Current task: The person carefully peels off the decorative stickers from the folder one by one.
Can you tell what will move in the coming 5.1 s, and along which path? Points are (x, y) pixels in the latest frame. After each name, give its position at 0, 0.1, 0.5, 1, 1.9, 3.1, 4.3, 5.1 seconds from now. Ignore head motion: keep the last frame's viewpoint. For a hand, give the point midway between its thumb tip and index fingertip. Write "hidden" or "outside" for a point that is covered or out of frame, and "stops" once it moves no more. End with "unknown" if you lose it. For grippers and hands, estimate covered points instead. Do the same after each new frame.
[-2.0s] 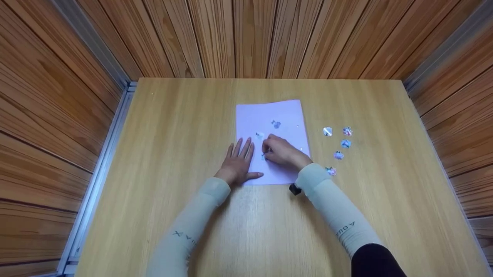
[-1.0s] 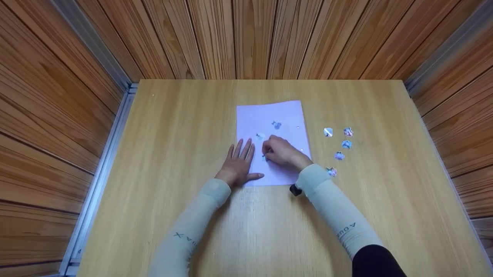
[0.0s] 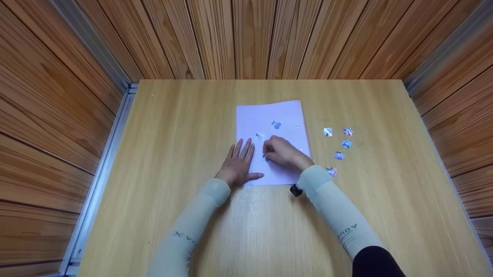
small blue-purple decorative sticker: (265, 158) (265, 158) (265, 158) (265, 158) (266, 155) (297, 159) (329, 191) (332, 191)
right hand: (268, 155) (269, 155) (269, 156) (269, 156) (270, 152) (300, 156) (335, 188) (338, 188)

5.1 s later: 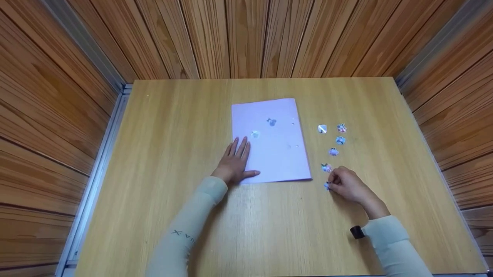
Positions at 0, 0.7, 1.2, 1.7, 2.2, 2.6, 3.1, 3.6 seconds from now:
right hand: (333, 184) (324, 171) (305, 150) (289, 142) (275, 140) (263, 136) (258, 132) (258, 133)

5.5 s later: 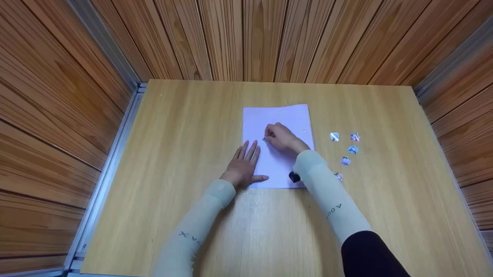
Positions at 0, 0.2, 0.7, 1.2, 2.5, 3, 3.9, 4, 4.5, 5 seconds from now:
small pale blue decorative sticker: hidden (265, 140) (266, 142) (268, 150) (302, 173) (309, 181) (306, 204) stops

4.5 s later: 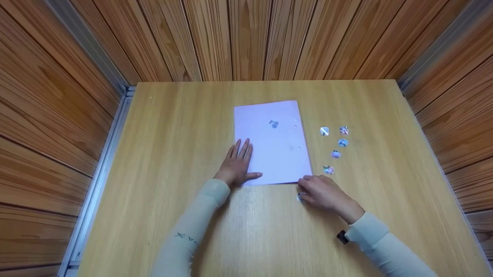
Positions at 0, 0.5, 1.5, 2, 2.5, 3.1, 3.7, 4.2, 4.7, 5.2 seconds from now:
right hand: (301, 193) (300, 173) (283, 137) (282, 125) (278, 122) stops

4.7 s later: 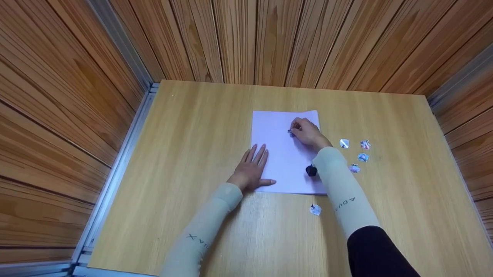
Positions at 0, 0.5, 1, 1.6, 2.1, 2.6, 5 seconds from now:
small blue-gray decorative sticker: (292, 134) (292, 133) (294, 132) (295, 135) (301, 149) (309, 158) (287, 213)
right hand: (296, 130) (297, 130) (298, 128) (301, 131) (306, 143) (313, 152) (290, 209)

